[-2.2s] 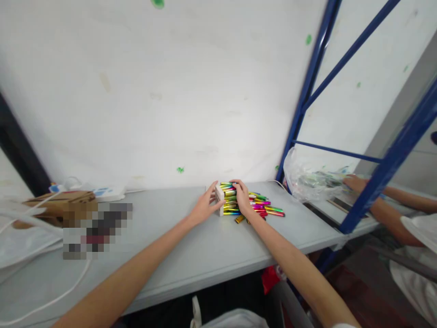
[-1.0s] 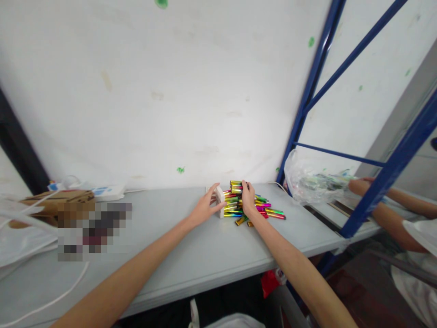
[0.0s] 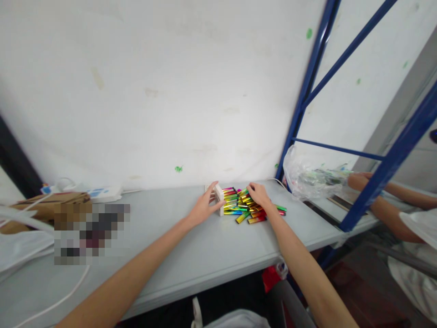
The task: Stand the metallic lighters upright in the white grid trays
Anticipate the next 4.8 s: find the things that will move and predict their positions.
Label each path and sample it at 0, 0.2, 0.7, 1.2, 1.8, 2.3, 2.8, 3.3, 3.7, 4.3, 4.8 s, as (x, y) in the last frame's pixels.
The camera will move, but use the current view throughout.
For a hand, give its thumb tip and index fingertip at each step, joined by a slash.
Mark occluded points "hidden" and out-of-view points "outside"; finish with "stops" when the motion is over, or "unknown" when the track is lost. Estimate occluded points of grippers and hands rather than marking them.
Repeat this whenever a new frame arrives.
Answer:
right hand: (247, 187)/(247, 193) (246, 188)/(246, 195) (231, 183)/(226, 184) (227, 189)/(228, 199) (236, 186)/(239, 197) (237, 185)/(239, 195) (223, 196)/(225, 201) (229, 191)/(231, 199) (223, 194)/(225, 201) (221, 200)/(222, 203) (220, 200)/(221, 204)

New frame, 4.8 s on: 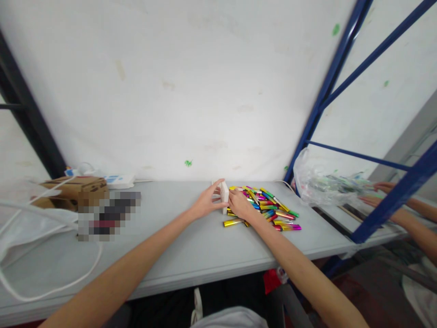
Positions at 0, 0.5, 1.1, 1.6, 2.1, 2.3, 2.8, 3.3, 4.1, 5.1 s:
white grid tray: (224, 197) (218, 196) (212, 195) (195, 189) (192, 186) (189, 186) stops
white grid tray: hidden (221, 188) (221, 188) (221, 188) (221, 188) (221, 188) (211, 194) (214, 196) (212, 203) (216, 204)
left hand: (228, 206)/(225, 181) (222, 204)/(219, 181) (215, 204)/(213, 181) (195, 194)/(191, 179) (195, 193)/(195, 185) (215, 201)/(217, 192) (207, 194)/(201, 200) (215, 206)/(210, 199) (197, 211)/(199, 205) (206, 213)/(207, 205)
right hand: (226, 197)/(227, 201) (228, 196)/(229, 200) (224, 201)/(225, 203) (225, 200)/(227, 204) (225, 200)/(226, 203) (225, 200)/(227, 204) (226, 199)/(227, 203) (249, 189)/(248, 189) (254, 189)/(249, 186) (238, 189)/(239, 184)

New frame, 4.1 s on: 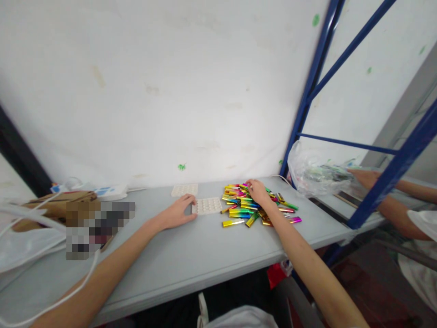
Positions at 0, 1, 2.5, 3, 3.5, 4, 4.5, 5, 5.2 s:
green and gold lighter: hidden (235, 187) hidden (218, 194) (176, 203) (180, 200) (187, 199) (192, 196) (192, 196)
left hand: (195, 215)/(196, 209) (204, 215)/(204, 207) (204, 216)/(200, 204) (204, 216)/(201, 204) (205, 216)/(201, 204) (205, 216)/(202, 204) (204, 216)/(202, 203) (196, 213)/(195, 201) (195, 213)/(194, 201)
right hand: (250, 187)/(245, 185) (234, 189)/(235, 183) unknown

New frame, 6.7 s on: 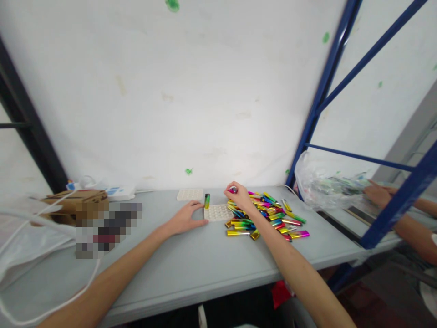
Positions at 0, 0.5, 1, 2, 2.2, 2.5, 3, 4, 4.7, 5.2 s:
magenta and gold lighter: (232, 191) (225, 195) (225, 197) (215, 203) (215, 203) (210, 205) stops
red and gold lighter: hidden hidden hidden hidden hidden hidden hidden (231, 193) (226, 196) (223, 199)
right hand: (223, 192)/(226, 192) (218, 192)/(219, 200) (219, 196)/(224, 204) (210, 199)/(216, 207) (210, 199)/(215, 209) (205, 205)/(209, 209) (205, 207)/(209, 205) (230, 194)/(229, 194) (219, 190)/(225, 200) (216, 196)/(223, 205)

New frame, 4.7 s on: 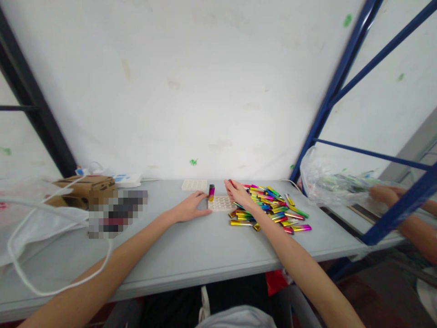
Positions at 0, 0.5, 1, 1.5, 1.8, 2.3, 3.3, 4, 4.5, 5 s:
red and gold lighter: (230, 187) (227, 189) (224, 190) (217, 194) (215, 195) (212, 195) stops
silver and gold lighter: hidden hidden hidden hidden hidden hidden (233, 183) (230, 184) (228, 187) (224, 192)
right hand: (224, 180)/(229, 191) (220, 186)/(227, 195) (218, 187)/(223, 194) (215, 190)/(218, 197) (213, 194)/(214, 196) (213, 199)/(217, 201) (230, 178)/(235, 185) (224, 181)/(230, 192) (222, 186)/(230, 194) (220, 186)/(222, 194)

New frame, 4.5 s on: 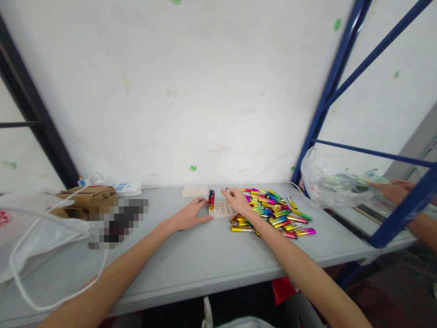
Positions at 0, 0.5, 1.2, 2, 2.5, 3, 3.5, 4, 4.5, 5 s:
silver and gold lighter: (228, 192) (224, 197) (212, 205) stops
magenta and gold lighter: hidden hidden hidden (242, 192) (240, 190) (234, 186) (231, 190) (235, 191) (233, 191) (222, 201)
right hand: (222, 191)/(230, 199) (220, 191)/(222, 200) (210, 205)/(213, 207) (240, 198)/(241, 199) (240, 191)/(238, 191) (232, 181)/(231, 185) (226, 184)/(223, 189) (228, 185)/(233, 196) (227, 187)/(231, 197) (217, 196)/(223, 205)

